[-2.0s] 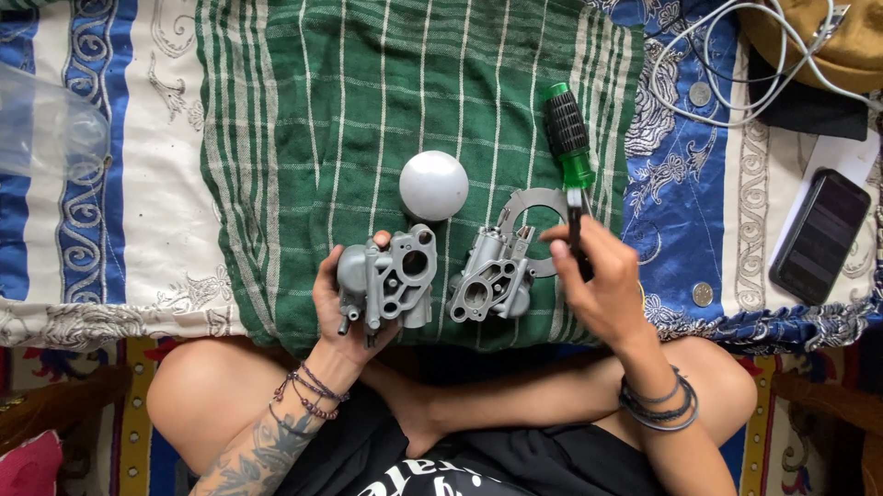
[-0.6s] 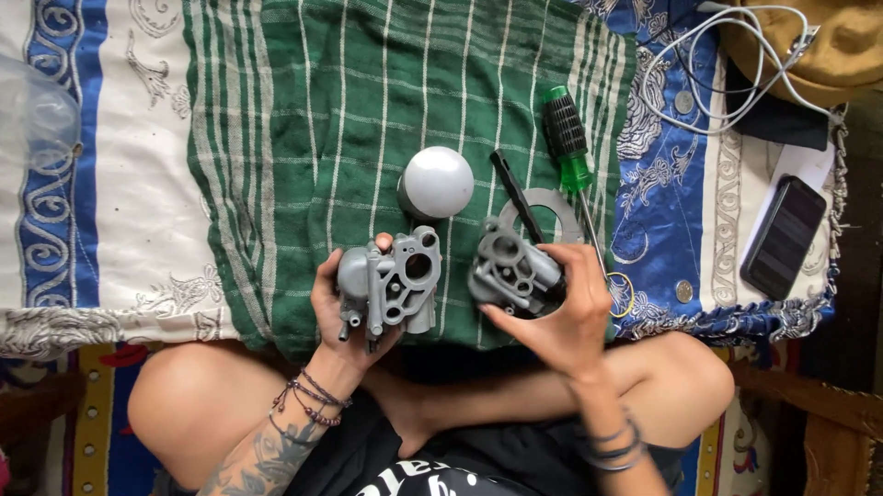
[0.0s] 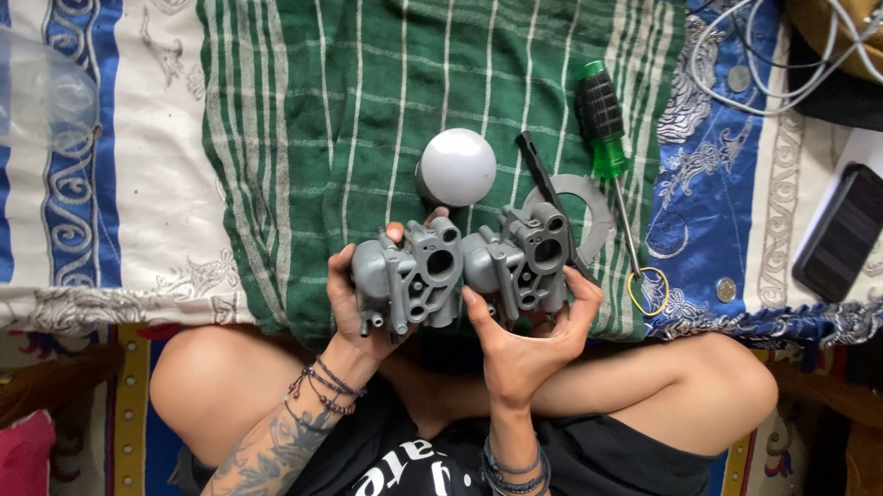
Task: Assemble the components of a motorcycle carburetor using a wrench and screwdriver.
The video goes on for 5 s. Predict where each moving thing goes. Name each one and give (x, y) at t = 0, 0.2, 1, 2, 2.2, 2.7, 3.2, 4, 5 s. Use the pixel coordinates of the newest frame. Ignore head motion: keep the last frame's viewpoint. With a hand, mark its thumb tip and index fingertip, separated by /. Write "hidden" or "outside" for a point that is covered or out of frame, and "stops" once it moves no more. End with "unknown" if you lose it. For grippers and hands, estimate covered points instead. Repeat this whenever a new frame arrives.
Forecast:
gray metal carburetor: (408, 280) (421, 287) (407, 286) (413, 281) (414, 277) (382, 262) (312, 200) (332, 209) (332, 209)
gray metal carburetor: (519, 262) (516, 261) (518, 269) (508, 265) (505, 263) (493, 272) (492, 279) (497, 274) (502, 291)
left hand: (352, 244)/(394, 234) (360, 259)/(403, 250) (349, 245)/(394, 238) (353, 244)/(399, 235) (352, 248)/(399, 236) (331, 274)/(372, 245) (355, 228)/(314, 165) (472, 326)/(478, 291) (483, 320)/(540, 288)
right hand: (469, 287)/(564, 269) (473, 278)/(565, 273) (482, 294)/(561, 283) (476, 285)/(549, 277) (477, 280)/(545, 272) (464, 293)/(532, 273) (467, 297)/(530, 280) (461, 301)/(526, 271) outside

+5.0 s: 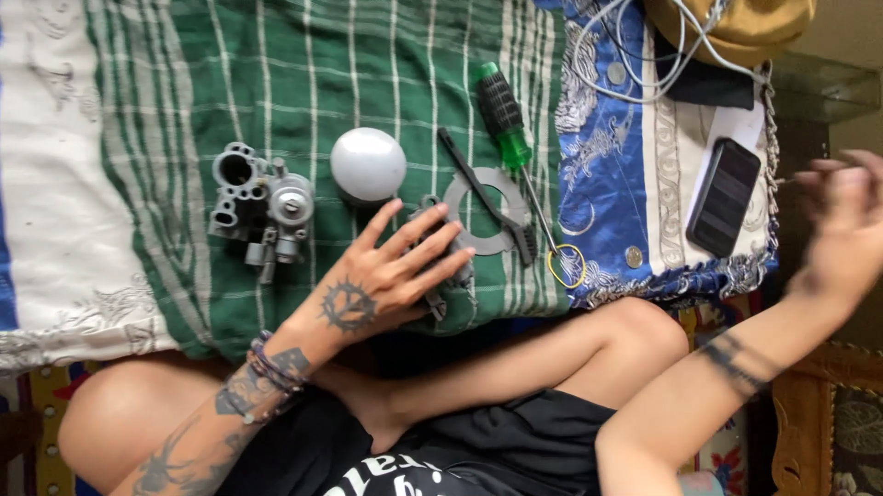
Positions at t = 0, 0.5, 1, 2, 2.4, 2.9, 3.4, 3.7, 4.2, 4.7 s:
gray metal carburetor: (439, 262) (437, 253) (449, 281) (457, 278) (452, 286) (450, 288) (441, 288) (438, 287) (443, 284) (442, 279)
black cleaning brush: (481, 194) (481, 194) (481, 194) (481, 194) (481, 194) (481, 194) (469, 178) (507, 192) (557, 212) (548, 208)
left hand: (427, 294)/(470, 252) (447, 311)/(452, 230) (451, 345)/(452, 269) (459, 336)/(459, 263) (463, 330)/(456, 268) (467, 320)/(456, 269) (465, 322)/(449, 273) (461, 322)/(449, 271) (456, 323)/(455, 253) (448, 322)/(457, 246)
right hand: (849, 171)/(844, 158) (741, 205)/(762, 189) (728, 193)/(767, 192) (735, 192)/(773, 193) (762, 188)/(773, 193) (762, 188)/(798, 191) (485, 188)/(501, 171) (502, 201)/(523, 127) (537, 215)/(539, 205) (519, 211)/(515, 210)

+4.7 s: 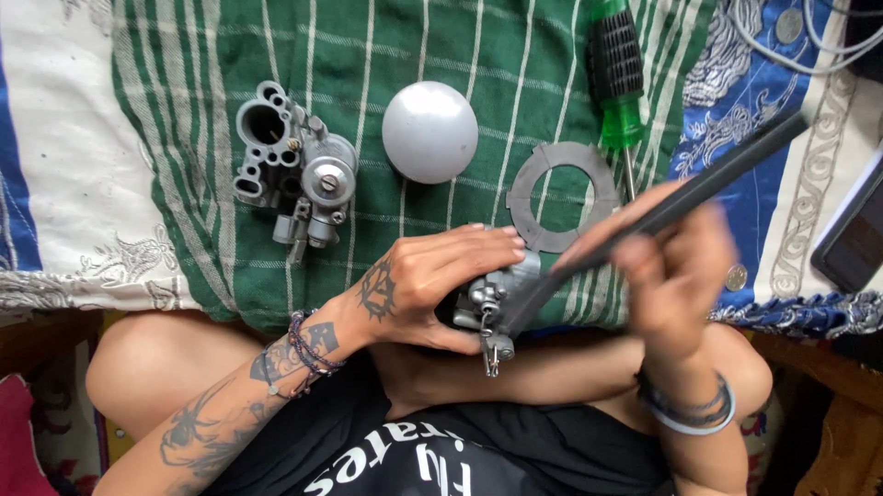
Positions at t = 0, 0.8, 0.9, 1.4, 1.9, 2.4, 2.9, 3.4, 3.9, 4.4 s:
gray metal carburetor: (493, 298) (504, 297) (504, 297) (507, 297) (511, 297) (512, 301) (508, 301) (510, 297) (497, 290) (503, 293)
black cleaning brush: (648, 223) (658, 238) (665, 204) (655, 223) (750, 198) (653, 243) (749, 249) (635, 189) (688, 207) (685, 232)
left hand: (492, 355)/(518, 256) (494, 357)/(519, 238) (496, 360)/(520, 237) (507, 364)/(524, 239) (509, 362)/(526, 238) (503, 365)/(525, 236) (506, 360)/(521, 235) (509, 347)/(523, 205) (507, 351)/(502, 242) (508, 304)/(508, 245)
right hand: (617, 239)/(606, 227) (594, 285)/(602, 252) (618, 233)/(620, 206) (589, 251)/(601, 219) (695, 219)/(687, 198) (594, 265)/(603, 240) (672, 258)/(616, 257) (599, 183)/(613, 168) (629, 192)/(635, 191) (650, 226)/(610, 225)

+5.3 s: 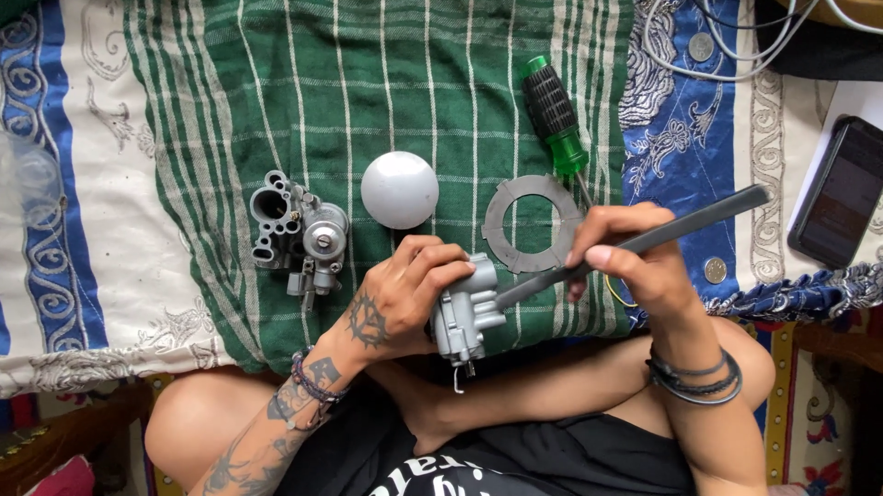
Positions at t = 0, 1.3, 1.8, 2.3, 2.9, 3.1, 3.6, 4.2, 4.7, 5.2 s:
gray metal carburetor: (465, 311) (458, 314) (463, 307) (430, 307) (451, 288) stops
black cleaning brush: (628, 248) (614, 263) (685, 210) (572, 344) (483, 338) (487, 371) (485, 383) (476, 310) (465, 308) (460, 302)
left hand: (471, 314)/(472, 264) (468, 316)/(464, 267) (465, 344)/(471, 248) (402, 344)/(458, 227) (418, 237)/(467, 248) (418, 227)/(464, 244) (420, 228)/(466, 245) (421, 234)/(461, 245) (408, 236)/(468, 249) (398, 235)/(469, 243)
right hand: (586, 255)/(565, 268) (557, 275)/(544, 287) (730, 225)/(711, 211) (588, 368)/(590, 337) (481, 344)/(483, 303) (486, 380)/(486, 341) (481, 390)/(481, 352) (474, 318)/(474, 278) (465, 316)/(461, 276) (461, 315)/(454, 271)

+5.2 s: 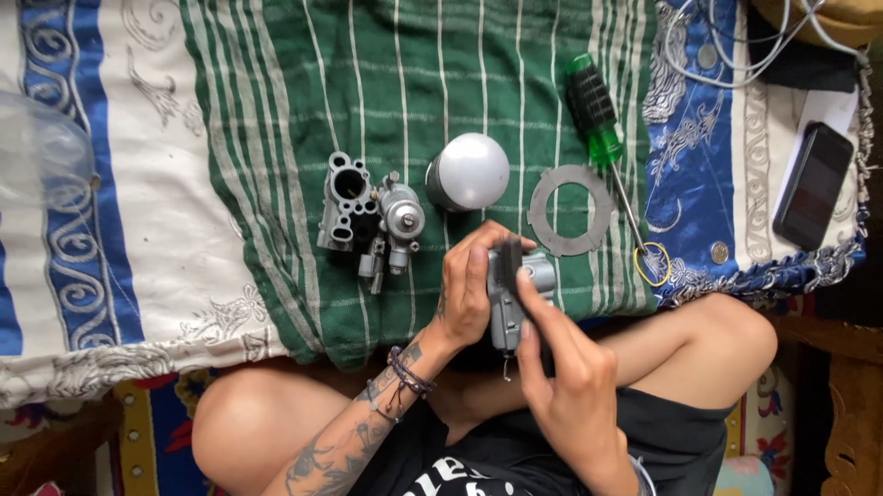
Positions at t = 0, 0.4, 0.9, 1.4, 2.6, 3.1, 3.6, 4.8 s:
black cleaning brush: (528, 311) (528, 312) (530, 321) (542, 360) (546, 333) (569, 336) (651, 329) (651, 322)
right hand: (529, 324)/(522, 280) (527, 322)/(521, 274) (527, 330)/(522, 285) (538, 365)/(533, 322) (544, 339)/(537, 299) (577, 345)/(552, 313) (640, 353)/(586, 316) (614, 334)/(582, 305)

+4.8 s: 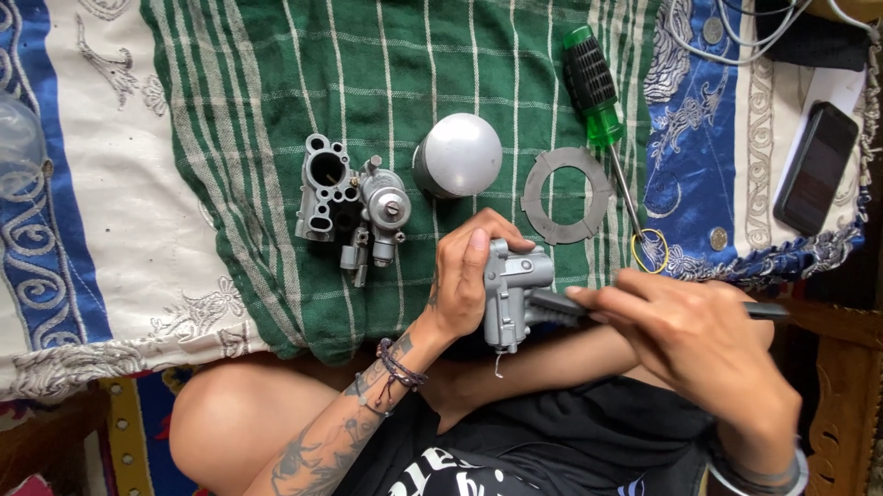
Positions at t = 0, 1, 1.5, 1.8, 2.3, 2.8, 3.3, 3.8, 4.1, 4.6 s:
gray metal carburetor: (513, 292) (514, 292) (514, 291) (513, 292) (512, 291) (513, 291) (521, 287) (529, 280) (532, 309) (527, 305)
black cleaning brush: (648, 309) (641, 303) (674, 300) (614, 309) (650, 268) (649, 228) (661, 276) (667, 291) (631, 305) (643, 289)
left hand: (480, 231)/(524, 251) (482, 231)/(526, 251) (481, 230)/(526, 250) (480, 231)/(525, 251) (485, 231)/(521, 201) (489, 242)/(498, 180) (546, 299)/(511, 243) (558, 315)/(531, 281) (562, 339)/(555, 270) (562, 345)/(544, 236)
right hand: (610, 321)/(578, 292) (589, 313)/(576, 298) (612, 309)/(602, 297) (574, 314)/(564, 294) (597, 273)/(585, 254) (567, 251)/(580, 232) (620, 271)/(618, 258) (633, 289)/(633, 276) (567, 316)/(590, 296) (568, 309)/(578, 287)

